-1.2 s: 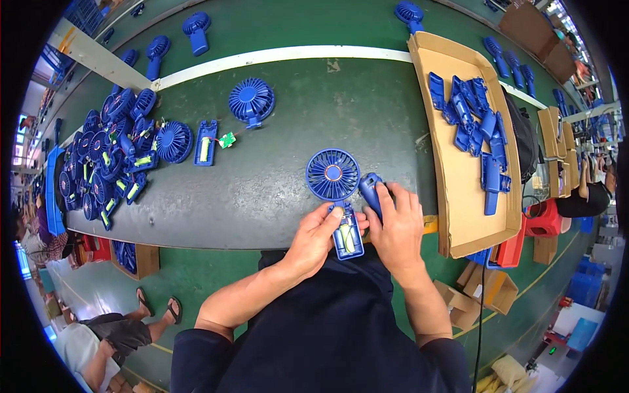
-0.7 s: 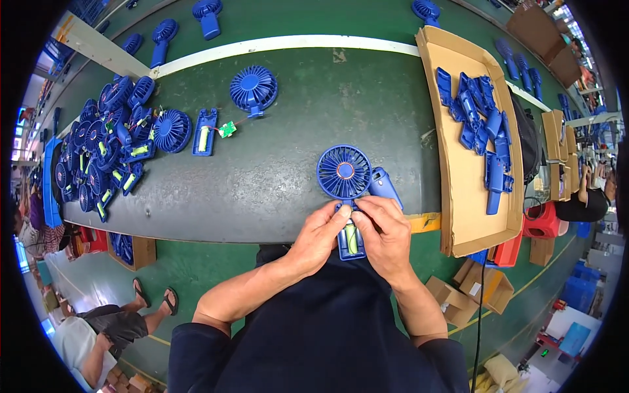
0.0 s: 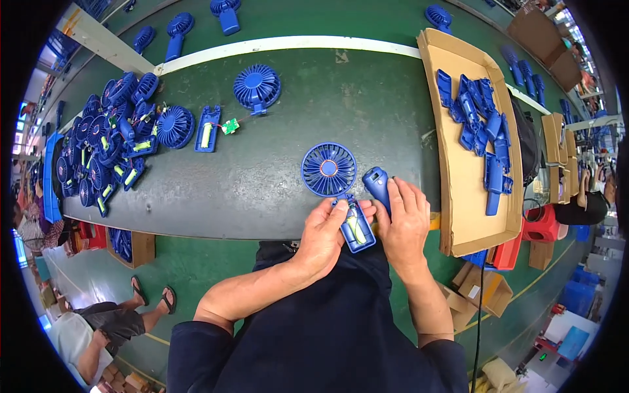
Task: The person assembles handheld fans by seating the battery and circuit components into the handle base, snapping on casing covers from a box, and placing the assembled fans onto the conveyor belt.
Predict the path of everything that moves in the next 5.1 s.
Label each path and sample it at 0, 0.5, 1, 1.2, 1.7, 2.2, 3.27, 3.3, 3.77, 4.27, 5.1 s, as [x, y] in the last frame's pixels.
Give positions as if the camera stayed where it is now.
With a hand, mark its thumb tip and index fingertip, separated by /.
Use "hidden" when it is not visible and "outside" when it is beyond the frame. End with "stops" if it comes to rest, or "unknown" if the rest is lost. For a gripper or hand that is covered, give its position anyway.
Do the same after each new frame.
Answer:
blue handheld fan: [340, 194] [344, 193] [351, 192] [358, 194] [359, 193] [356, 197] [354, 197] stops
blue handle casing cover: [379, 190] [380, 191] [394, 205] [382, 219] [374, 219] [368, 221] [366, 223] [366, 223] [385, 213] [404, 181] [404, 181]
left hand: [343, 200]/[357, 199] [346, 198]/[360, 198] [349, 197]/[367, 196] [342, 193]/[375, 193] [341, 193]/[379, 192] [356, 205]/[374, 199] [345, 204]/[372, 201] [344, 203]/[372, 201] [348, 204]/[368, 200] [347, 207]/[364, 202] [349, 211]/[361, 208]
right hand: [377, 204]/[392, 181] [382, 201]/[392, 179] [389, 215]/[407, 193] [379, 229]/[395, 206] [372, 230]/[386, 207] [362, 234]/[375, 214] [361, 235]/[381, 212] [362, 235]/[380, 212] [378, 223]/[402, 198] [369, 207]/[364, 203] [368, 209]/[369, 203]

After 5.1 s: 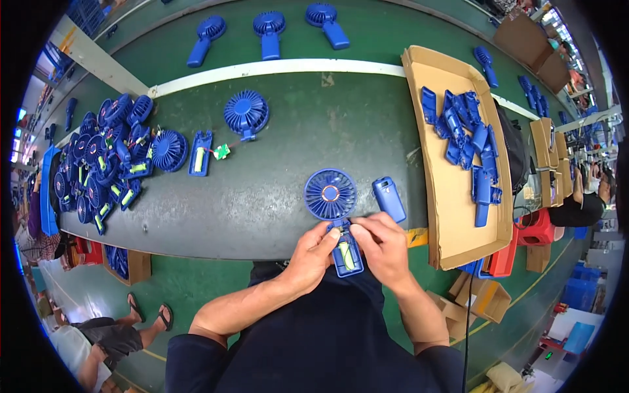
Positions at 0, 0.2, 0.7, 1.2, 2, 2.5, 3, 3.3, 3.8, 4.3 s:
blue handheld fan: [338, 218] [329, 216] [340, 213] [342, 213] [342, 216] [348, 221] [343, 219] [329, 210] [348, 180] [270, 57]
blue handle casing cover: [389, 199] [385, 200] [387, 226] [357, 237] [352, 241] [355, 250] [354, 248] [345, 243] [361, 212] [273, 82]
left hand: [337, 230]/[350, 227] [333, 226]/[345, 223] [333, 218]/[354, 216] [325, 216]/[360, 213] [338, 221]/[356, 220] [344, 229]/[359, 231] [336, 223]/[358, 220] [324, 214]/[353, 212] [354, 221]/[364, 186] [276, 74]/[278, 68]
right hand: [356, 228]/[357, 222] [379, 215]/[398, 194] [384, 239]/[401, 219] [359, 253]/[370, 232] [350, 256]/[362, 239] [358, 245]/[356, 251] [360, 249]/[345, 249] [336, 253]/[351, 232] [379, 209]/[349, 236] [361, 215]/[366, 218]

